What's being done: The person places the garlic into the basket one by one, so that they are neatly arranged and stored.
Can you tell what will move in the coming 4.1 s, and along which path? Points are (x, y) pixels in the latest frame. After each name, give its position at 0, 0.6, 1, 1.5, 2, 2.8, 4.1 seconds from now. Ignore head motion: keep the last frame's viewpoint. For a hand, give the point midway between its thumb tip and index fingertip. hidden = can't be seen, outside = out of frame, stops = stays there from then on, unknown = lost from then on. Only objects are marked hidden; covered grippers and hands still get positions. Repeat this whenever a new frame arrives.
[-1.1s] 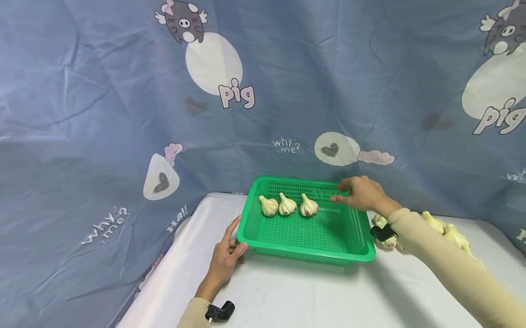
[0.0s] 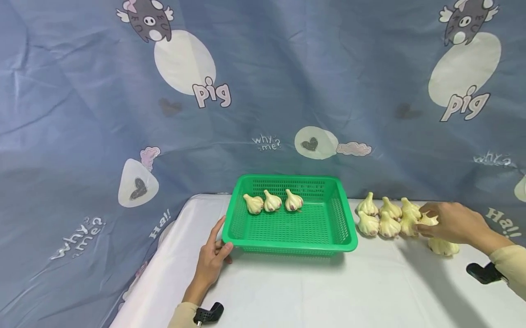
garlic bulb: (443, 246) (443, 246) (441, 241) (438, 240) (438, 241) (435, 225) (363, 196)
right hand: (411, 220) (445, 242) (443, 246) (437, 243) (436, 245) (433, 226) (359, 198)

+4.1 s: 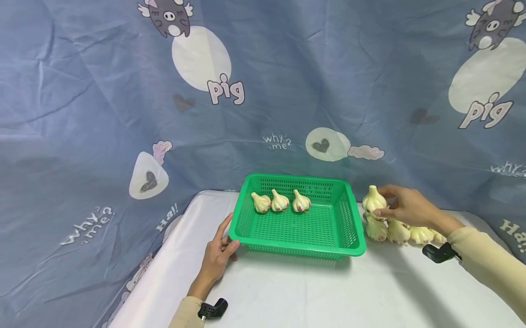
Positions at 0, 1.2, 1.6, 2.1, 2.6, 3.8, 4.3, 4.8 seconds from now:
garlic bulb: (374, 200) (327, 203) (324, 199) (322, 198) (321, 200) (323, 206) stops
right hand: (368, 203) (323, 204) (321, 202) (319, 201) (322, 205) (320, 208) stops

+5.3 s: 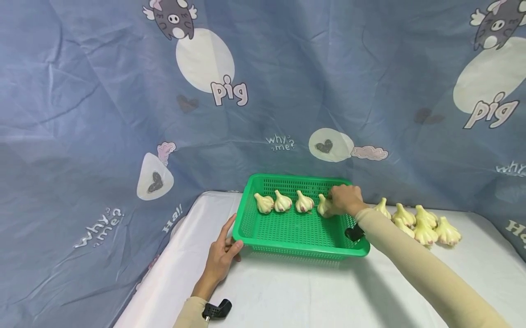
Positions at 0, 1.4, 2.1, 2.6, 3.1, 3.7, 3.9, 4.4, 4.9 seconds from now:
garlic bulb: (378, 232) (378, 232) (378, 232) (378, 232) (379, 229) (377, 228) (376, 228) (377, 226) (390, 217)
right hand: (320, 207) (368, 209) (384, 233) (378, 230) (376, 234) (374, 234) (374, 234) (375, 233) (387, 222)

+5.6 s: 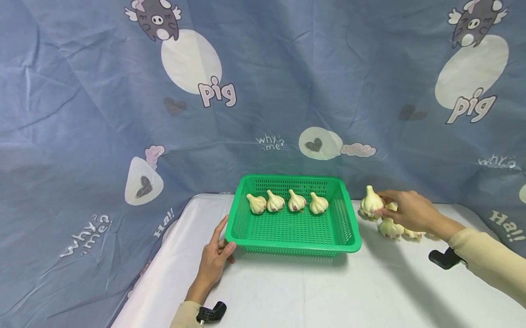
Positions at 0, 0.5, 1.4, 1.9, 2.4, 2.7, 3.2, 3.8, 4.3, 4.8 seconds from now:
garlic bulb: (372, 202) (357, 192) (305, 196) (287, 202) (270, 209) (265, 215) (259, 217) (257, 216) stops
right hand: (369, 205) (355, 196) (304, 200) (284, 205) (268, 212) (262, 216) (256, 219) stops

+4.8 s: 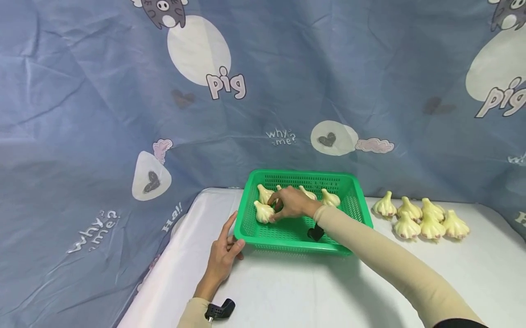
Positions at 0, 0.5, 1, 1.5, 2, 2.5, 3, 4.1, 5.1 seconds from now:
garlic bulb: (407, 227) (407, 227) (407, 227) (407, 227) (407, 227) (408, 227) (407, 227) (405, 222) (379, 196)
right hand: (263, 213) (292, 199) (354, 198) (390, 212) (404, 229) (403, 234) (399, 231) (399, 224) (373, 199)

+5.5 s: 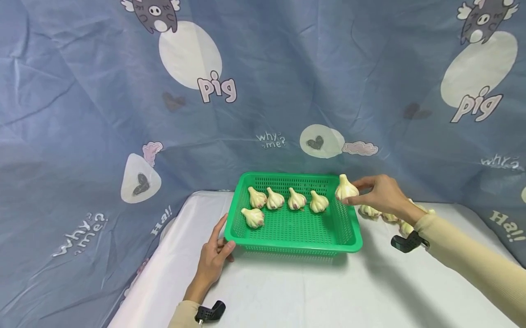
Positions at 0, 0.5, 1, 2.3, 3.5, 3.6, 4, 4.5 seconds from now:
garlic bulb: (346, 190) (318, 196) (296, 201) (279, 216) (277, 214) (277, 214) (276, 216) (277, 221)
right hand: (341, 195) (314, 200) (293, 206) (275, 218) (273, 217) (273, 217) (272, 217) (274, 213)

